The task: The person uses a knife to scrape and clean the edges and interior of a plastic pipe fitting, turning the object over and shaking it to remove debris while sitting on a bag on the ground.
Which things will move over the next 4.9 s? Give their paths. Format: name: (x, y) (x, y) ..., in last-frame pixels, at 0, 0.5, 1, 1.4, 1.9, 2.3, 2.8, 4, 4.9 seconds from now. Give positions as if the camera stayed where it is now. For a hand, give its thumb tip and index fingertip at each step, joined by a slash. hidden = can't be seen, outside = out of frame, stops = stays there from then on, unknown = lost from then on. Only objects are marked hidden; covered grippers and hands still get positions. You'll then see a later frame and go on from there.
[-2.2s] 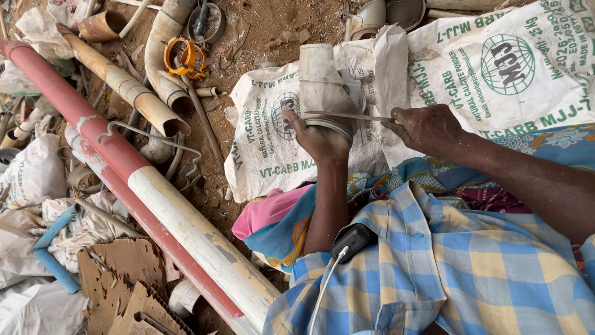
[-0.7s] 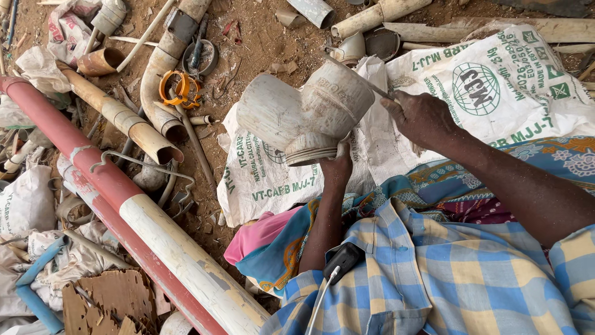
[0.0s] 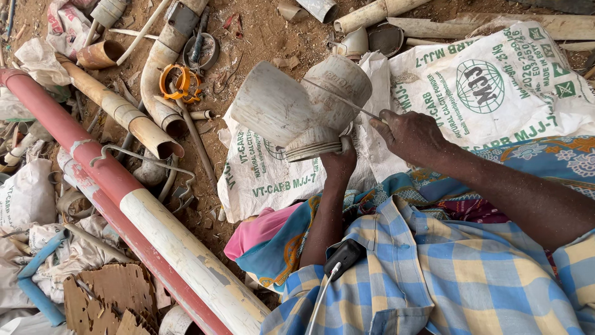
grey plastic pipe fitting: (301, 108) (313, 107) (297, 113) (309, 109) (306, 109) (306, 108) (305, 109) (327, 103) (340, 85)
knife: (363, 111) (365, 123) (362, 104) (376, 103) (380, 104) (386, 89) (373, 109) (367, 99) (360, 129)
left hand: (347, 139)/(341, 130) (352, 138)/(351, 132) (346, 143)/(339, 134) (335, 149)/(332, 138) (335, 147)/(331, 139) (340, 145)/(330, 137) (333, 143)/(325, 138) (351, 137)/(353, 137) (355, 141)/(353, 140)
right hand: (373, 132)/(385, 132) (374, 131)/(386, 131) (375, 125)/(388, 125) (382, 118)/(394, 110) (387, 115)/(398, 110) (392, 104)/(405, 105) (384, 116)/(398, 120) (378, 122)/(392, 123) (370, 138)/(378, 129)

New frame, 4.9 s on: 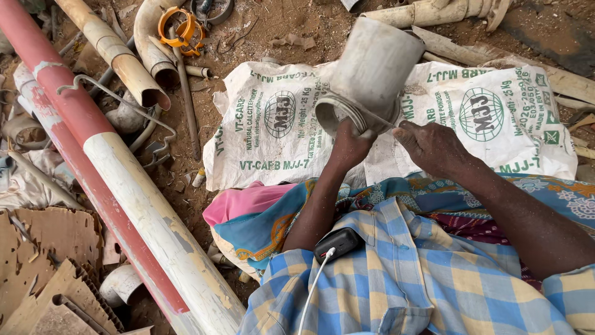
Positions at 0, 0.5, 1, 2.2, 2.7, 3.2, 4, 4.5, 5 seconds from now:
grey plastic pipe fitting: (368, 76) (375, 79) (375, 82) (357, 100) (360, 89) (373, 84) stops
knife: (383, 122) (388, 105) (383, 108) (374, 116) (377, 124) (396, 100) (422, 75) (390, 110) (438, 69)
left hand: (369, 135)/(366, 134) (369, 137)/(367, 134) (373, 139)/(370, 130) (361, 133)/(358, 121) (361, 134)/(358, 122) (370, 138)/(367, 128) (369, 134)/(369, 121) (381, 132)/(378, 125) (384, 133)/(376, 135)
right hand: (394, 133)/(398, 128) (405, 118)/(411, 120) (407, 118)/(413, 126) (396, 122)/(404, 130) (396, 127)/(396, 127) (404, 123)/(407, 122) (419, 114)/(424, 117) (416, 110)/(425, 110) (435, 95)/(441, 111)

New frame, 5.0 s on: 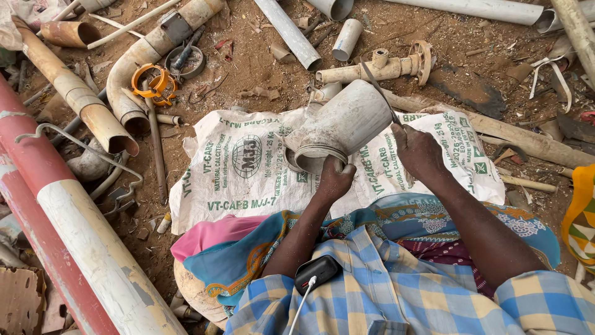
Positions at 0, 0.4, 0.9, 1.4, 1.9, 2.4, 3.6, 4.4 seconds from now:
grey plastic pipe fitting: (338, 126) (339, 132) (336, 127) (337, 128) (336, 129) (340, 123) (354, 136) (348, 122)
knife: (390, 112) (380, 126) (350, 147) (351, 147) (350, 153) (353, 150) (352, 157) (368, 140)
left hand: (350, 165)/(343, 167) (350, 162)/(347, 156) (349, 164)/(343, 167) (347, 165)/(343, 164) (344, 165)/(340, 167) (343, 161)/(337, 161) (340, 160)/(337, 145) (337, 163)/(336, 151)
right hand: (390, 131)/(395, 146) (386, 142)/(389, 152) (370, 154)/(374, 159) (363, 165)/(374, 174) (365, 169)/(375, 178) (364, 169)/(373, 169) (361, 173)/(372, 176) (373, 162)/(386, 165)

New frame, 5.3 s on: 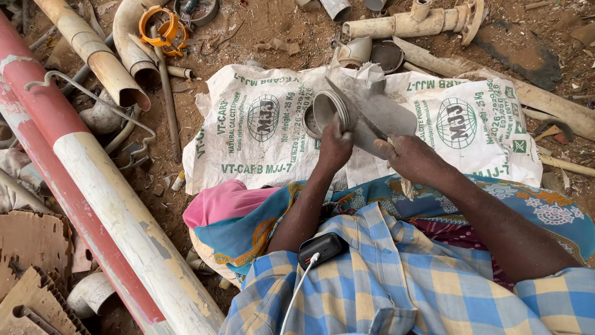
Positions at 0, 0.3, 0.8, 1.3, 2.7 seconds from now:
grey plastic pipe fitting: (363, 107) (358, 95) (347, 89) (344, 91) (358, 87)
knife: (370, 125) (362, 130) (368, 124) (357, 131) (376, 118)
left hand: (347, 136)/(347, 114) (328, 117)/(339, 104) (293, 109)/(316, 93) (300, 113)/(320, 101) (362, 133)/(362, 122)
right hand: (377, 145)/(390, 158) (377, 149)/(391, 158) (384, 147)/(389, 150) (374, 143)/(381, 150) (391, 136)/(399, 164)

